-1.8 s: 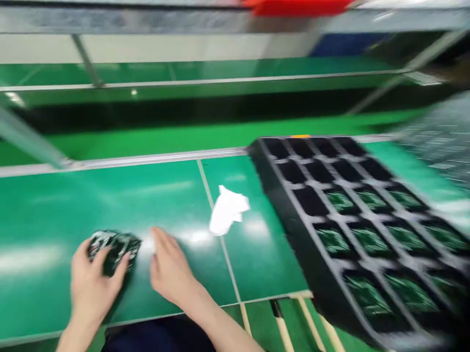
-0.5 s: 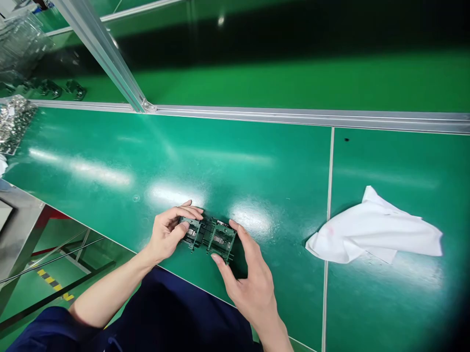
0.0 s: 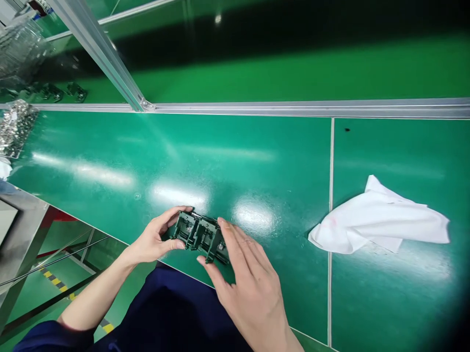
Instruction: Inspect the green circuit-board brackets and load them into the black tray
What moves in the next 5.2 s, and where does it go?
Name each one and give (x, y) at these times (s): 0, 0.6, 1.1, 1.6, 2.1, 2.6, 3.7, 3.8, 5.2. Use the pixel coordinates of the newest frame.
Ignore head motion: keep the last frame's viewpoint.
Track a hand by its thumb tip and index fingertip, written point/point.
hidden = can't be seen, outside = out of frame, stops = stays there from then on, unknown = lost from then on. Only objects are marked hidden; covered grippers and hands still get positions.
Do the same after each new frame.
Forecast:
green circuit-board bracket: (187, 230) (185, 238) (193, 261) (185, 248) (186, 246) (183, 253) (177, 241) (179, 241) (180, 216)
green circuit-board bracket: (211, 240) (205, 250) (219, 263) (210, 259) (210, 257) (211, 263) (276, 309) (280, 317) (252, 227)
left hand: (186, 243)/(190, 209) (184, 254)/(185, 212) (191, 276)/(196, 233) (184, 269)/(181, 225) (184, 268)/(180, 225) (186, 282)/(183, 225) (155, 267)/(149, 280) (158, 270)/(156, 283) (156, 199)/(181, 206)
right hand: (207, 250)/(222, 217) (208, 262)/(217, 232) (210, 274)/(231, 240) (208, 273)/(223, 243) (210, 271)/(221, 239) (205, 279)/(222, 235) outside outside (282, 234)/(270, 219)

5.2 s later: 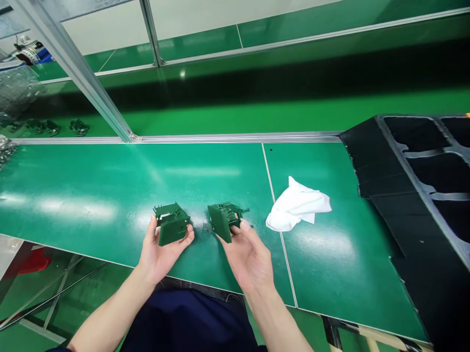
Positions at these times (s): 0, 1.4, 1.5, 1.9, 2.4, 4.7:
green circuit-board bracket: (172, 223) outside outside (465, 229) stops
green circuit-board bracket: (225, 219) outside outside outside (392, 141) hidden
right hand: (242, 217)/(235, 212) outside outside outside (361, 137)/(368, 139) (190, 166)/(188, 158)

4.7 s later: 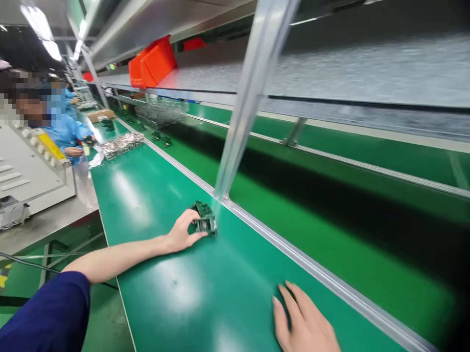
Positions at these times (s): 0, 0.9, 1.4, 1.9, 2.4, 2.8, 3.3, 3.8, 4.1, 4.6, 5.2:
green circuit-board bracket: (203, 210) outside outside outside outside outside outside outside outside outside outside
green circuit-board bracket: (206, 226) outside outside outside outside outside outside hidden hidden outside outside
left hand: (206, 230)/(200, 221) outside outside outside outside outside outside outside outside outside outside

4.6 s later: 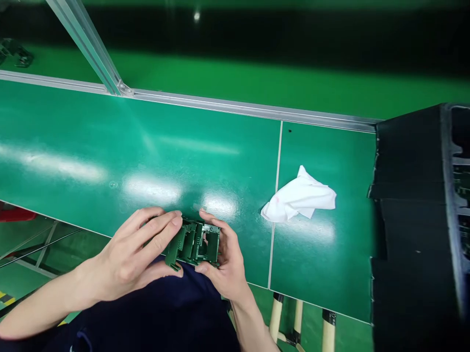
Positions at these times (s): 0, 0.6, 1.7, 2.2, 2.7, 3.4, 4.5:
green circuit-board bracket: (184, 243) (175, 234) (171, 236) (169, 238) (163, 225) (160, 214) (166, 193)
green circuit-board bracket: (208, 243) (201, 241) (198, 242) (200, 243) (243, 243) (262, 269) (228, 202)
left hand: (178, 265)/(184, 217) (171, 255)/(170, 211) (168, 268)/(172, 211) (168, 263)/(169, 207) (164, 242)/(161, 205) (136, 241)/(141, 273) (160, 209)/(158, 177)
right hand: (199, 264)/(208, 218) (194, 255)/(206, 219) (189, 259)/(204, 215) (191, 262)/(205, 215) (236, 253)/(237, 227) (251, 306)/(245, 314) (225, 209)/(247, 182)

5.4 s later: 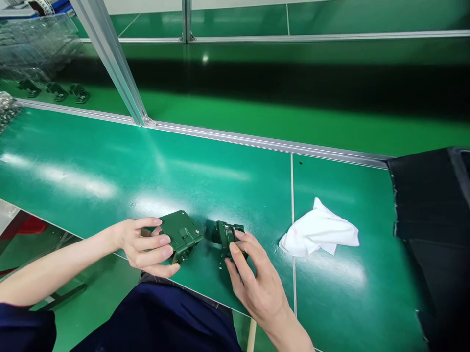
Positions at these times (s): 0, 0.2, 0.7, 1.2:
green circuit-board bracket: (228, 241) (239, 260) (243, 279) (222, 244)
left hand: (168, 260)/(172, 280) (165, 265)/(167, 280) (170, 255)/(172, 262) (185, 256)/(182, 227)
right hand: (235, 253)/(222, 242) (246, 273)/(231, 283) (244, 288)/(233, 296) (224, 255)/(228, 230)

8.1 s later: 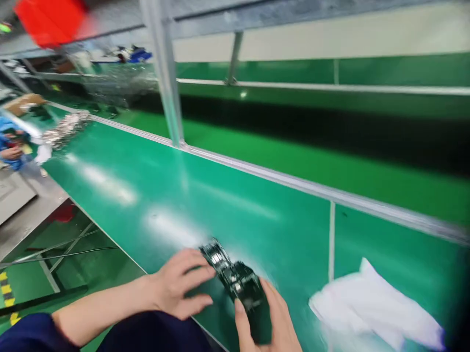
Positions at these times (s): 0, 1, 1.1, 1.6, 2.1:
green circuit-board bracket: (215, 257) (226, 280) stops
green circuit-board bracket: (244, 285) (260, 298) stops
left hand: (210, 306)/(217, 275) (225, 267)/(234, 269) (226, 267)/(233, 271) (231, 277)/(232, 272) (233, 279)/(231, 275)
right hand: (241, 303)/(257, 277) (251, 312)/(291, 295) stops

